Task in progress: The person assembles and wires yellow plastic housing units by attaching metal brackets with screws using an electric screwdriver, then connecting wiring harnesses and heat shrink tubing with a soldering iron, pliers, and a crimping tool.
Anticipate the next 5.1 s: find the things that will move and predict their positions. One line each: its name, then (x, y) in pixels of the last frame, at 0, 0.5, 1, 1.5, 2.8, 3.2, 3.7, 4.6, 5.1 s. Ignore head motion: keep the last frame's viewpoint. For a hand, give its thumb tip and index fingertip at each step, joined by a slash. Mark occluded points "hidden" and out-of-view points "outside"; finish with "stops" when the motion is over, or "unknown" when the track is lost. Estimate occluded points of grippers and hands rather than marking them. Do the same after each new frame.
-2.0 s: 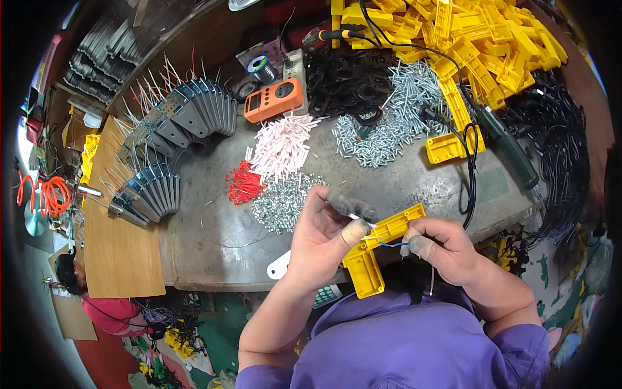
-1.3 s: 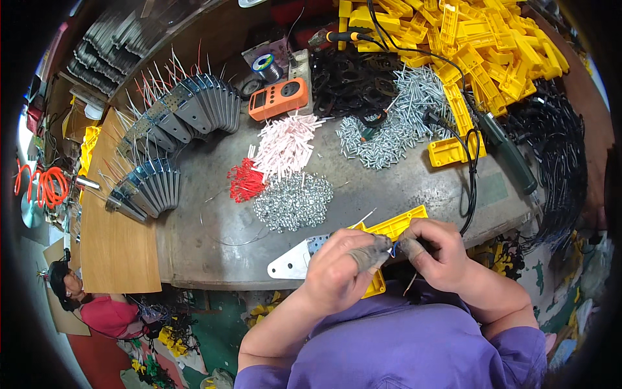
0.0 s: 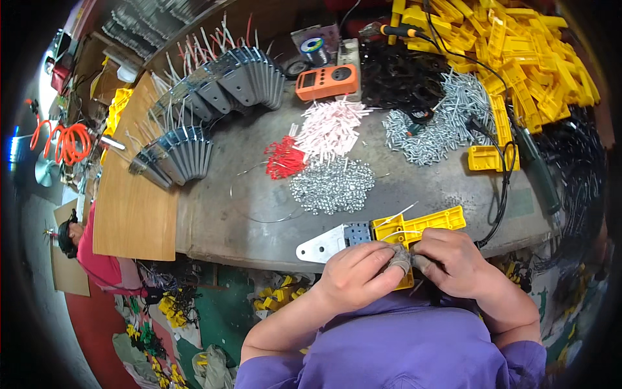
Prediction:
black power cord with blue and brown leads: (428, 259) (425, 253) (426, 254) (423, 256) (457, 229) (457, 228) (451, 235) (464, 227) (452, 240)
small red indicator lead: hidden hidden hidden hidden (417, 238) (418, 237) (420, 239) (413, 210) (421, 240)
left hand: (388, 268)/(397, 260) (266, 192)/(264, 170) (259, 191)/(256, 170) (257, 195)/(253, 178) (406, 254)/(397, 228) (401, 253)/(392, 231) (396, 253)/(382, 230) (394, 256)/(374, 237) (405, 248)/(384, 219)
right hand: (417, 264)/(416, 255) (427, 258)/(424, 253) (426, 261)/(424, 255) (425, 262)/(423, 258) (435, 233)/(436, 234) (435, 231)/(436, 233) (431, 241)/(429, 229) (446, 232)/(446, 217) (432, 247)/(436, 225)

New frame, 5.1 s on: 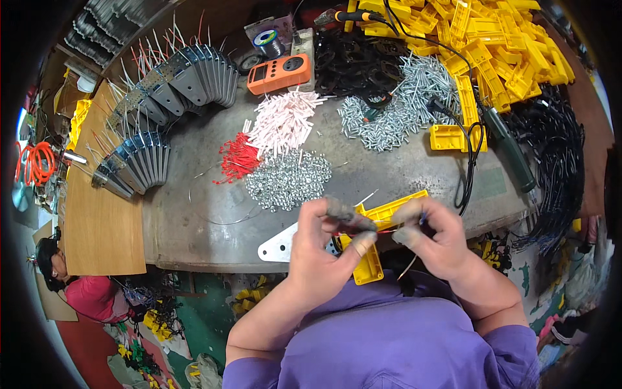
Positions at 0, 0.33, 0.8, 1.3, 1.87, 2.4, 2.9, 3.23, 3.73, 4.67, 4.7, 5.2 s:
yellow housing half with metal heating plate: (365, 255) (365, 255) (365, 255) (365, 255) (365, 255) (365, 255) (365, 255) (365, 255) (365, 255) (356, 235) stops
black power cord with blue and brown leads: (420, 228) (433, 222) (424, 223) (397, 235) (406, 224) (403, 229) (402, 231) (404, 235) (405, 239) (451, 232) (451, 231) (397, 248)
small red indicator lead: (385, 230) (362, 230) (333, 229) (358, 230) (331, 233) (332, 239) (343, 237) hidden hidden hidden hidden hidden
left hand: (369, 240)/(342, 211) (358, 233)/(361, 211) (356, 233)/(344, 210) (364, 234)/(345, 208) (365, 231)/(340, 204) (364, 235)/(341, 202) (365, 240)/(343, 210) (363, 243)/(359, 234) (358, 238)/(358, 215) (343, 216)/(335, 183) (344, 213)/(335, 178) (355, 219)/(346, 178)
right hand: (399, 236)/(401, 213) (416, 221)/(411, 219) (406, 228)/(403, 210) (387, 232)/(383, 219) (385, 233)/(389, 221) (380, 231)/(377, 219) (379, 234)/(381, 223) (381, 243)/(381, 235) (386, 245)/(383, 224) (389, 236)/(381, 224) (387, 237)/(381, 225) (391, 228)/(390, 203)

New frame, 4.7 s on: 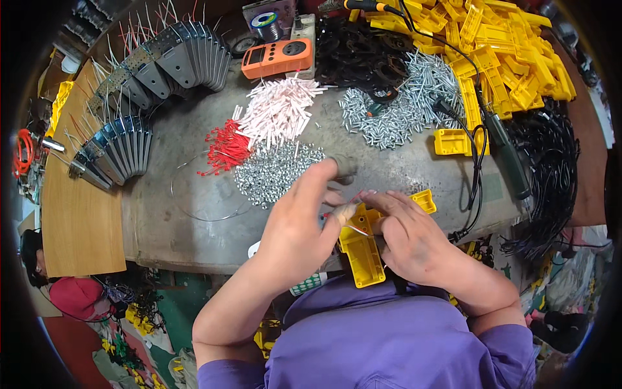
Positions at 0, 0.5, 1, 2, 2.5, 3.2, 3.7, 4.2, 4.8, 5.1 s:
yellow housing half with metal heating plate: (360, 238) (362, 237) (365, 253) (365, 253) (365, 253) (365, 253) (365, 253) (346, 238) (339, 230) (339, 230)
black power cord with blue and brown leads: (453, 236) (400, 252) (404, 250) (405, 225) (405, 224) (404, 228) (395, 226) (411, 229) (414, 195) (414, 195)
small red indicator lead: hidden hidden (350, 217) (339, 225) (334, 229) hidden hidden (325, 210) (332, 201) (332, 201)
left hand: (345, 213)/(338, 176) (355, 220)/(347, 176) (366, 223)/(356, 178) (364, 225)/(348, 193) (368, 227)/(346, 193) (367, 238)/(356, 198) (365, 223)/(368, 210) (341, 214)/(336, 187) (290, 170)/(290, 147) (289, 164)/(283, 150)
right hand: (387, 239)/(383, 227) (393, 231)/(396, 206) (394, 223)/(389, 208) (384, 221)/(384, 211) (384, 225)/(384, 212) (384, 236)/(383, 216) (385, 225)/(389, 214) (419, 235)/(428, 202) (387, 127)/(386, 110) (362, 4)/(361, 12)

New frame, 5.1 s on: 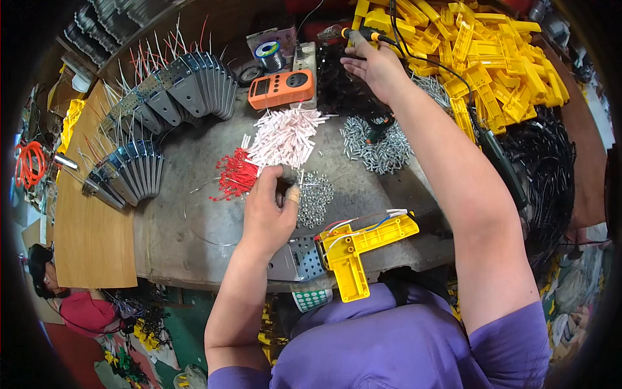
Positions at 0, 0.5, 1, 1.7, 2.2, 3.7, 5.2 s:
black and orange soldering iron: (358, 34) (465, 170) (460, 205) (465, 206) (469, 213) (468, 223) (354, 38)
length of solder wire: (196, 235) (205, 254) (209, 258) (210, 258) (208, 254) (208, 253) (197, 242)
left hand: (294, 190)/(288, 178) (308, 248)/(292, 239) (308, 244)/(290, 234) (312, 244)/(296, 233) (316, 249)/(303, 236) (328, 245)/(313, 233) (360, 237)/(356, 203)
right hand: (355, 34)/(355, 41) (476, 160)/(482, 152) (479, 206)/(485, 184) (483, 210)/(489, 187) (489, 216)/(496, 194) (485, 228)/(494, 207) (389, 233)/(393, 221)

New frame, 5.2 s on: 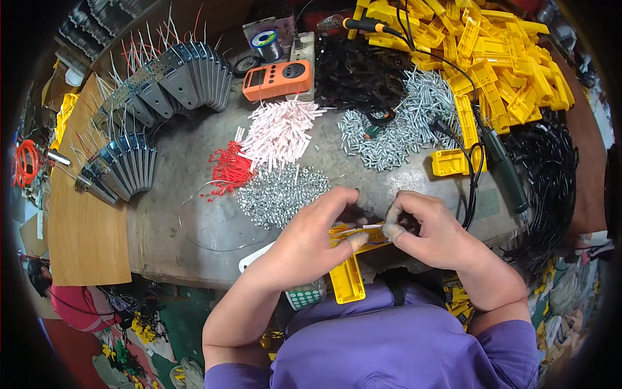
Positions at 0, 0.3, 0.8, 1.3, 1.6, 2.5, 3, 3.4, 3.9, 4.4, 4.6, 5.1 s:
yellow housing half with metal heating plate: (344, 258) (344, 258) (344, 258) (345, 261) (345, 257) (350, 263) (351, 268) (351, 268) (297, 245) (297, 245) (297, 245) (350, 267)
black power cord with blue and brown leads: (408, 224) (398, 241) (405, 232) (403, 241) (403, 246) (459, 203) (459, 203) (459, 203) (459, 203) (459, 203) (459, 203) (444, 254)
white insulating sleeve: hidden hidden hidden (369, 258) (369, 258) (373, 270) stops
left hand: (358, 237)/(355, 202) (347, 242)/(339, 211) (361, 250)/(358, 237) (344, 243)/(347, 217) (342, 244)/(345, 217) (343, 258)/(352, 236) (340, 258)/(350, 229) (341, 260)/(354, 229) (407, 306)/(409, 252) (383, 271)/(366, 205) (336, 255)/(335, 227) (335, 266)/(340, 234)
right hand: (388, 234)/(393, 221) (382, 234)/(377, 221) (393, 237)/(389, 227) (388, 256)/(383, 246) (389, 262)/(385, 250) (383, 116)/(359, 100) (443, 195)/(419, 208) (388, 224)/(374, 236) (343, 291)/(339, 284) (356, 250)/(348, 260) (403, 132)/(393, 157) (363, 275)/(368, 255)

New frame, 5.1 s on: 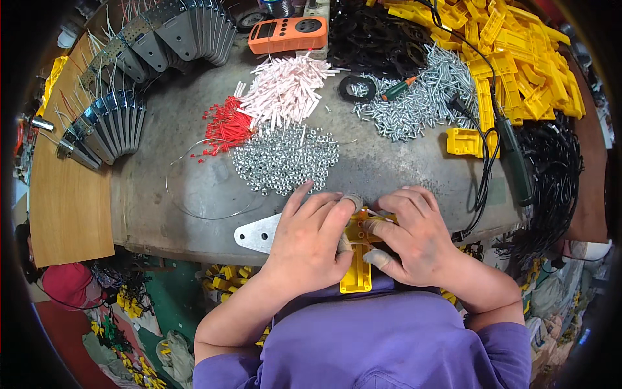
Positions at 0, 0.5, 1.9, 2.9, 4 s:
yellow housing half with metal heating plate: (358, 243) (355, 222) (347, 230) (345, 227) (346, 224)
black power cord with blue and brown leads: (457, 236) (443, 238) (448, 219) (435, 213) (435, 213)
yellow plastic housing cover: (482, 129) (482, 129) (482, 129) (539, 160) (531, 214)
left hand: (340, 240)/(350, 205) (356, 264)/(371, 237) (354, 290)/(365, 271) (361, 284)/(370, 261) (360, 284)/(374, 260)
right hand: (372, 253)/(378, 230) (465, 245)/(466, 218) (379, 237)/(373, 225) (558, 201)/(563, 163) (485, 220)/(479, 199)

